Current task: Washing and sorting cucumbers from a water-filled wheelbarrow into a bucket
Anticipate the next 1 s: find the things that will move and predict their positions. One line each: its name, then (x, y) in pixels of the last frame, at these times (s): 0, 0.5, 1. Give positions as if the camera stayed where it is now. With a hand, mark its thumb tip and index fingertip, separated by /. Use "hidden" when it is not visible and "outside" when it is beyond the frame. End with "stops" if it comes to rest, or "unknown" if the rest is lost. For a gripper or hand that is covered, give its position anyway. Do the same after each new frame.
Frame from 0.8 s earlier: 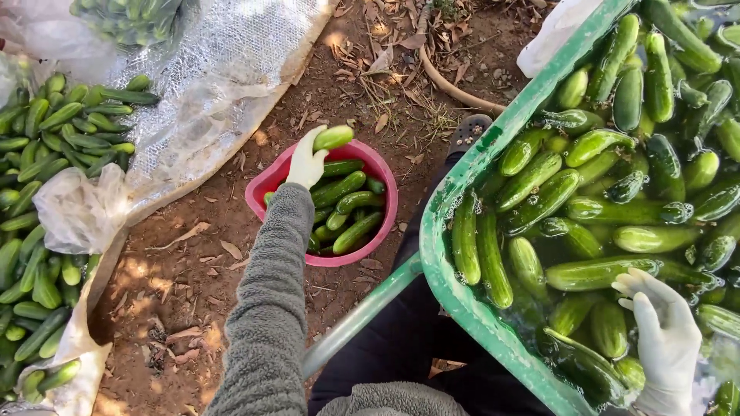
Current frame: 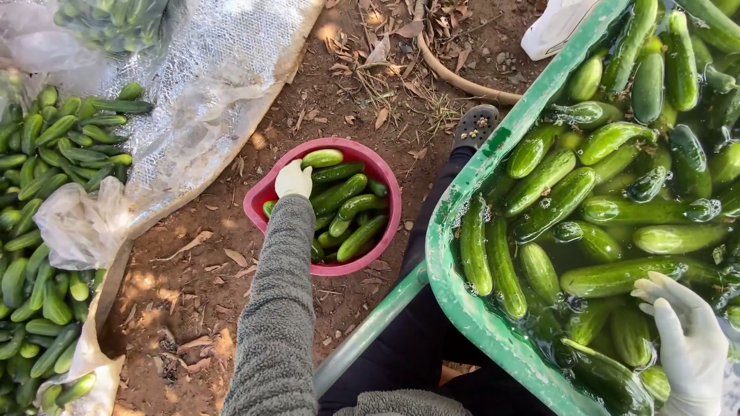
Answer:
left hand: (309, 166)/(300, 158) (295, 180)/(292, 166) (308, 237)/(292, 212)
right hand: (661, 299)/(656, 276) (663, 296)/(658, 273) (723, 327)/(738, 316)

